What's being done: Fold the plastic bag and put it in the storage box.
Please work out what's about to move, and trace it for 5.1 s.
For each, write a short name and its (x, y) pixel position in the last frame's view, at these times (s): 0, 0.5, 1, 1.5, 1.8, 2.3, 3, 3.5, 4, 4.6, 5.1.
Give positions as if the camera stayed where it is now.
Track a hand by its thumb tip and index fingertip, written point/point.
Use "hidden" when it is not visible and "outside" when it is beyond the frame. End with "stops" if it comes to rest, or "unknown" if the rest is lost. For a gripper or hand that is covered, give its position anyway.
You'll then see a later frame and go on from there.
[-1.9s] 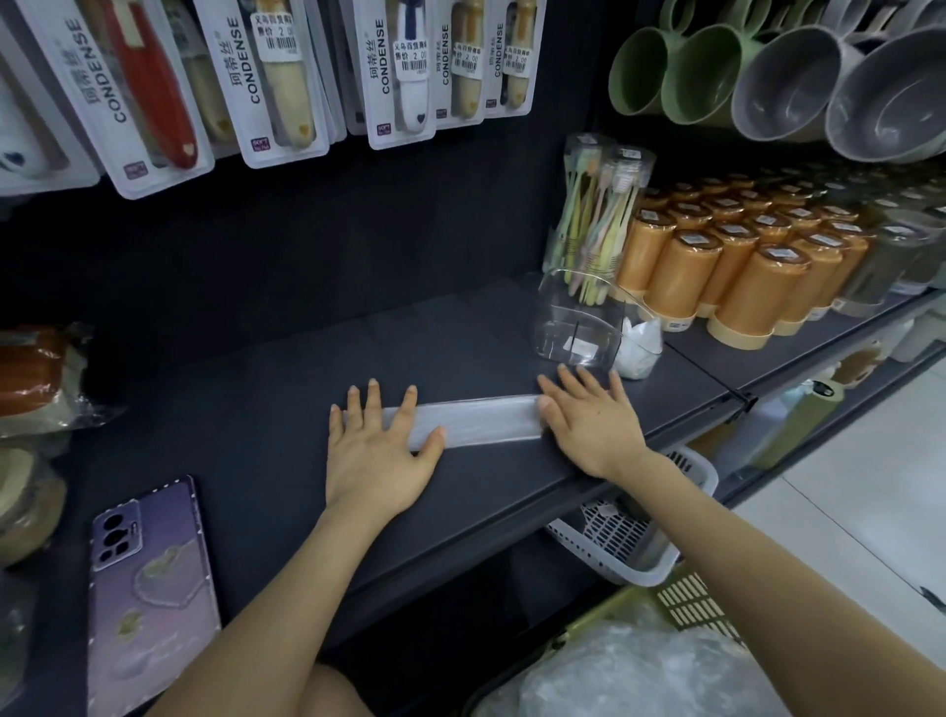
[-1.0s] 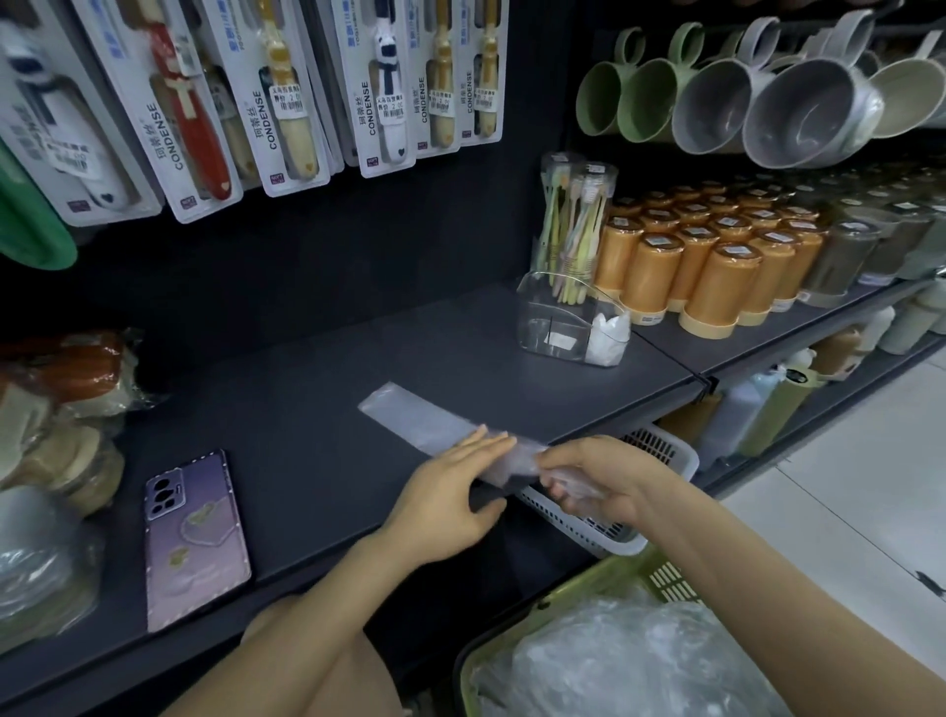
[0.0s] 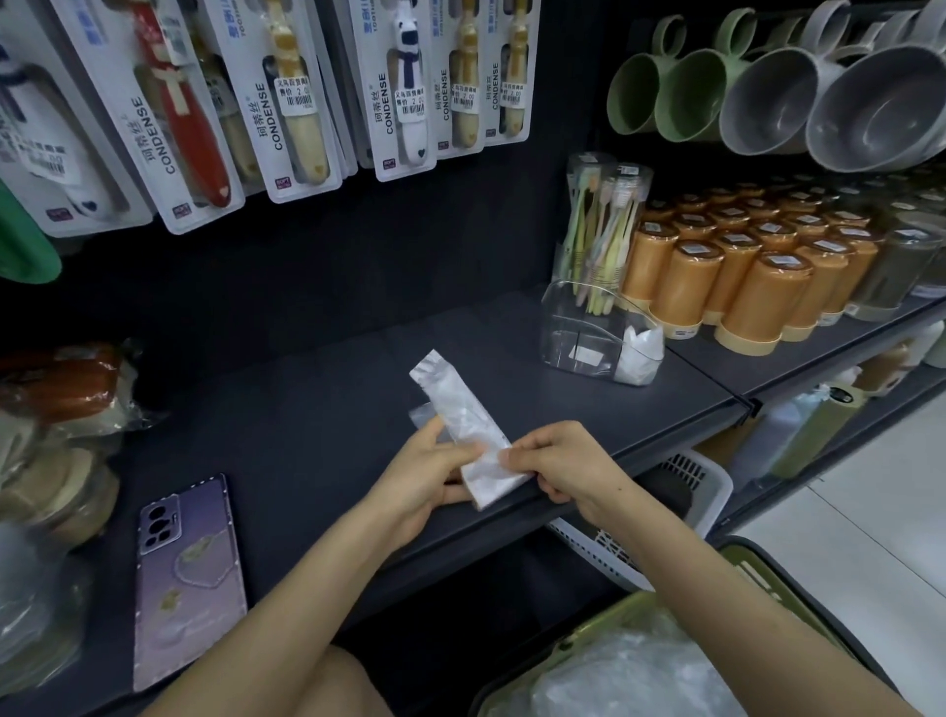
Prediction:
translucent white plastic bag: (469, 430) (482, 458) (512, 468) (514, 451) (514, 451) (514, 451) (519, 445) (525, 450) (520, 440) (534, 462) (622, 380)
left hand: (484, 445)/(489, 419) (442, 394)/(418, 371) (507, 442)/(513, 409) (494, 431)/(487, 399) (459, 422)/(454, 392) (491, 431)/(493, 395) (489, 426)/(481, 392) (495, 445)/(500, 440) (504, 438)/(509, 425) (514, 464)/(524, 434) (566, 403)/(568, 401)
right hand: (499, 457)/(505, 467) (532, 468)/(523, 467) (545, 463)/(533, 463) (529, 443)/(526, 436) (528, 448)/(522, 425) (530, 455)/(523, 415) (562, 432)/(555, 437) (549, 385)/(556, 357) (524, 436)/(515, 421) (570, 428)/(544, 390) (603, 393)/(603, 373)

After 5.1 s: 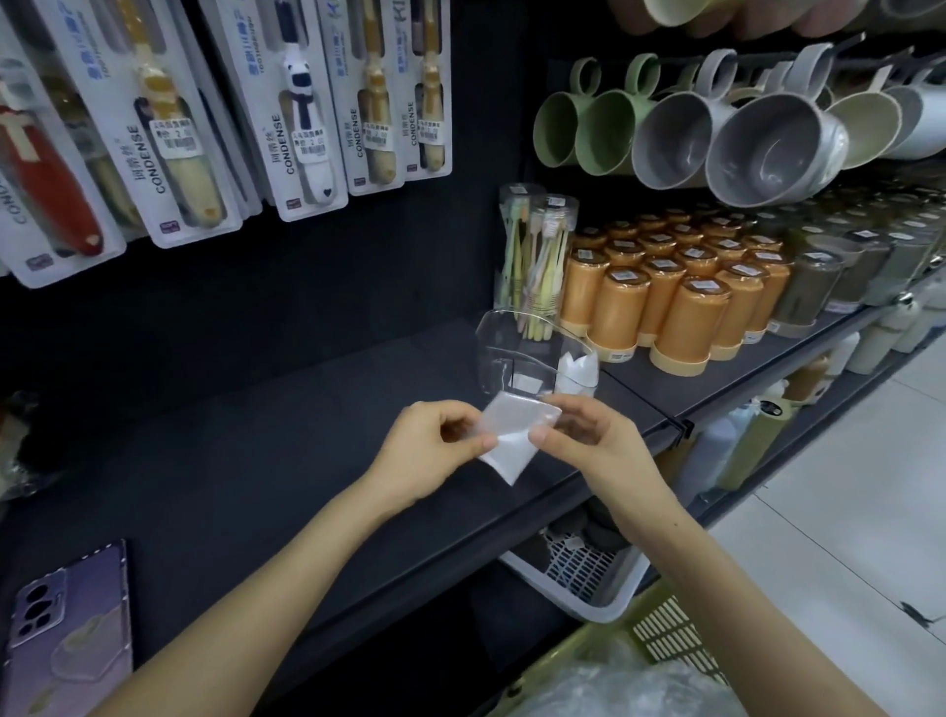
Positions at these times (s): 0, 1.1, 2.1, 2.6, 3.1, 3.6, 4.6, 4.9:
translucent white plastic bag: (514, 433) (547, 415) (530, 447) (522, 435) (521, 438) (522, 434) (534, 438) (534, 438)
clear plastic storage box: (535, 356) (498, 404) (480, 424) (471, 418) (475, 418) (474, 418) (486, 408) (486, 408)
left hand: (496, 439)/(496, 438) (439, 403)/(433, 371) (424, 451)/(415, 396) (419, 443)/(407, 392) (418, 440)/(406, 393) (418, 437)/(407, 392) (436, 457)/(405, 432) (458, 534)/(433, 486)
right hand: (530, 429)/(530, 407) (551, 404)/(563, 416) (516, 457)/(543, 433) (504, 450)/(526, 397) (525, 443)/(529, 411) (505, 450)/(519, 401) (630, 709)/(644, 683) outside

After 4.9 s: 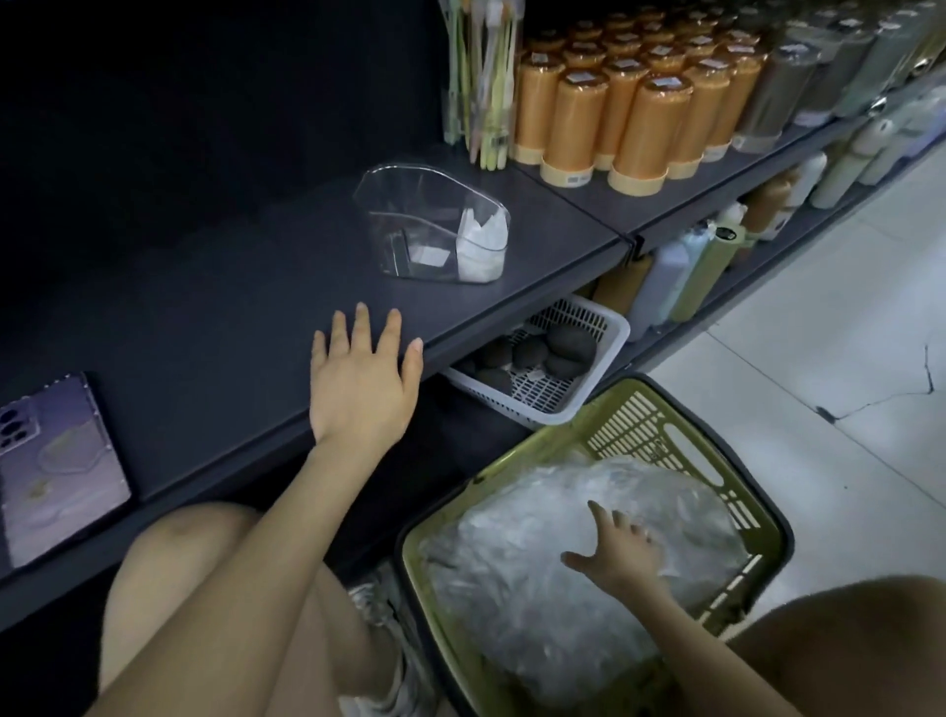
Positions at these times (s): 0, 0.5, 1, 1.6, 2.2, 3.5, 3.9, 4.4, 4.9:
translucent white plastic bag: hidden (593, 478) (507, 438) (433, 462) (363, 471) (340, 342) (307, 358) (300, 367) (250, 333)
left hand: (411, 343)/(386, 309) (414, 334)/(400, 314) (538, 374)/(409, 231) (357, 311)/(367, 305) (312, 289)/(325, 293) (242, 186)/(212, 257) (148, 178)/(160, 267) (153, 228)/(174, 265) (334, 173)/(338, 197)
right hand: (562, 547)/(594, 500) (573, 408)/(586, 439) (488, 285)/(513, 320) (509, 205)/(500, 242) (377, 312)/(402, 323) (395, 317)/(407, 287) (378, 340)/(386, 308) (431, 266)/(425, 283) (314, 159)/(297, 156)

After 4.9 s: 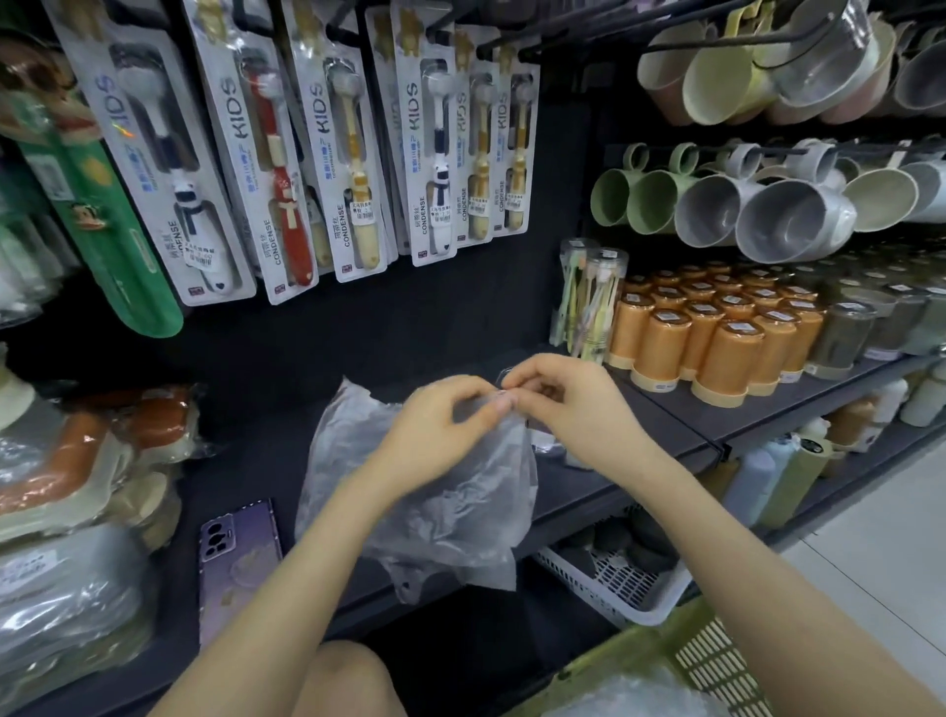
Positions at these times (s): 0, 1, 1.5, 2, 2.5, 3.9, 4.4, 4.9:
translucent white plastic bag: (436, 500) (428, 431) (420, 437) (433, 454) (436, 459) (448, 460) (450, 454) (459, 455)
left hand: (514, 398)/(506, 407) (413, 352)/(419, 353) (345, 331)/(349, 328) (339, 345)/(344, 340) (349, 362)/(355, 365) (336, 485)/(343, 492) (330, 488)/(344, 496) (323, 486)/(337, 490)
right hand: (503, 388)/(499, 389) (484, 453)/(483, 442) (534, 473)/(548, 469) (571, 442)/(573, 429) (573, 387)/(580, 381) (537, 497)/(534, 495) (544, 494)/(559, 458) (585, 495)/(583, 463)

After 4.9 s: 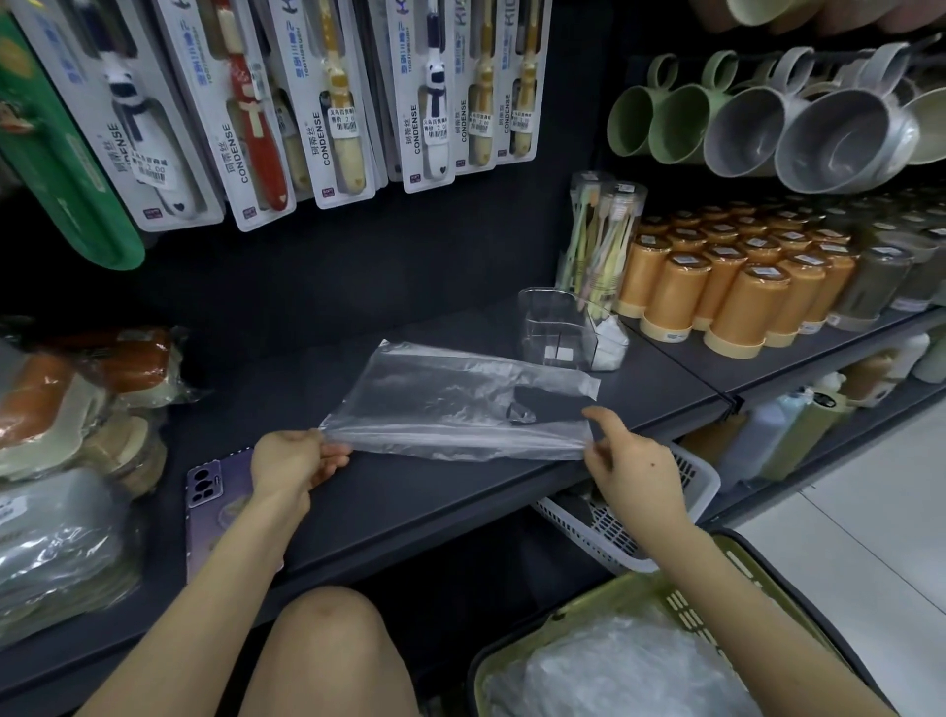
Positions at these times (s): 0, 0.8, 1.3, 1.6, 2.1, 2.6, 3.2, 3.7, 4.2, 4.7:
translucent white plastic bag: (455, 404) (465, 408) (458, 424) (460, 432) (422, 446) (422, 446) (422, 446) (426, 452) (441, 458) (438, 444)
left hand: (314, 433)/(328, 438) (321, 431)/(332, 437) (339, 451)/(318, 437) (370, 487)/(373, 464) (410, 437)/(394, 399) (381, 399)/(368, 378) (381, 398)/(365, 365) (406, 473)/(410, 426) (276, 399)/(352, 433) (352, 432)/(336, 416)
right hand: (588, 446)/(587, 413) (589, 446)/(599, 437) (582, 442)/(603, 462) (593, 454)/(605, 443) (456, 445)/(462, 425) (421, 400)/(430, 371) (455, 414)/(462, 390) (481, 498)/(489, 502) (486, 432)/(496, 449) (483, 425)/(490, 433)

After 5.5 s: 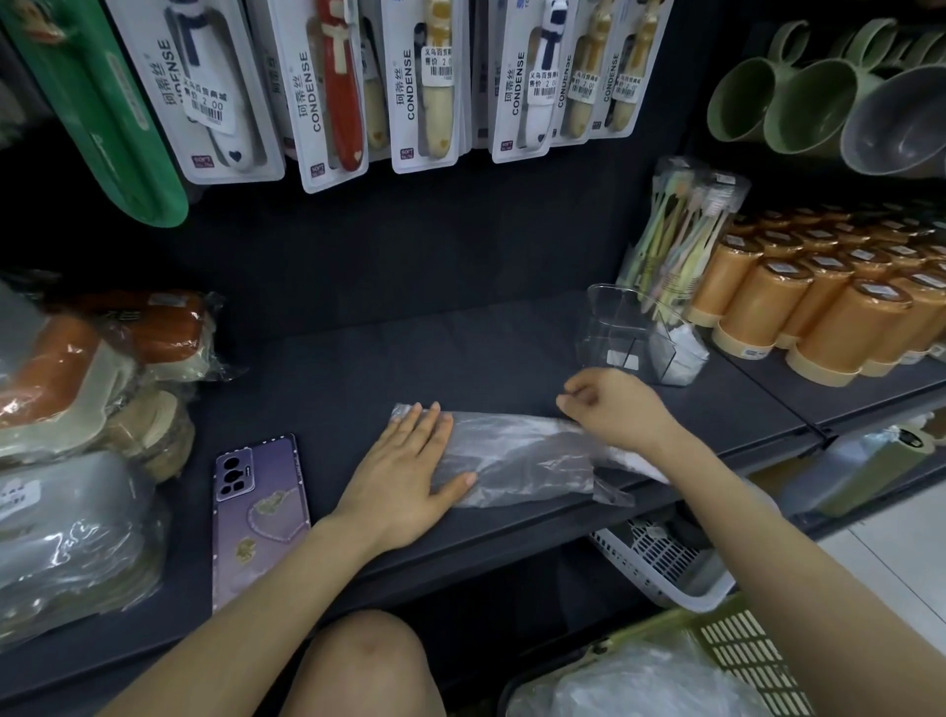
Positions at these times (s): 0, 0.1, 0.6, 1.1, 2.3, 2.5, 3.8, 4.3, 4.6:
translucent white plastic bag: (510, 458) (510, 458) (510, 458) (510, 458) (514, 443) (511, 442) (547, 445) (562, 474) (575, 483)
left hand: (474, 477)/(451, 400) (477, 480)/(451, 402) (479, 482)/(455, 405) (480, 483)/(453, 407) (420, 418)/(415, 443) (414, 398)/(396, 391) (499, 447)/(473, 394) (556, 494)/(555, 457) (605, 514)/(597, 469)
right hand: (556, 402)/(557, 400) (530, 401)/(535, 389) (596, 473)/(577, 419) (550, 534)/(552, 477) (540, 412)/(564, 443) (546, 422)/(573, 449) (641, 422)/(646, 397) (662, 509)/(675, 519) (649, 475)/(652, 464)

